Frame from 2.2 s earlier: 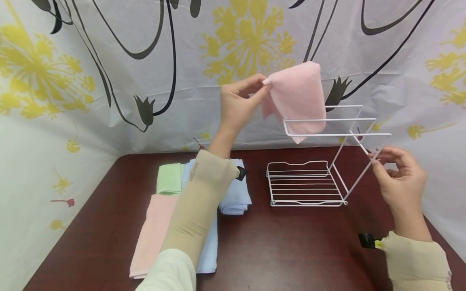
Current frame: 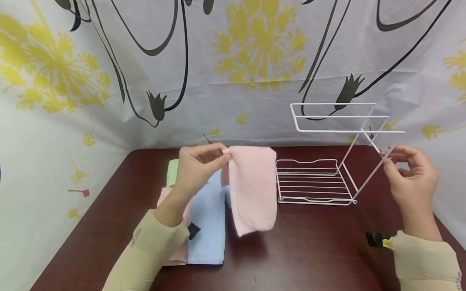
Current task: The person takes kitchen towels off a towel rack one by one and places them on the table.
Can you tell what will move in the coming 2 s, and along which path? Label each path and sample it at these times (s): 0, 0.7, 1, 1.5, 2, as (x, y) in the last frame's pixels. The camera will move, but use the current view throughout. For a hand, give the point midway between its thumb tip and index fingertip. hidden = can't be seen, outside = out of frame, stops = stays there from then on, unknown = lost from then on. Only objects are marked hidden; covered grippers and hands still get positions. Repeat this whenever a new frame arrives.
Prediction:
pink kitchen towel: (252, 188) (270, 233) (269, 244) (253, 235) (248, 233)
left hand: (233, 153) (251, 205) (251, 209) (236, 201) (234, 201)

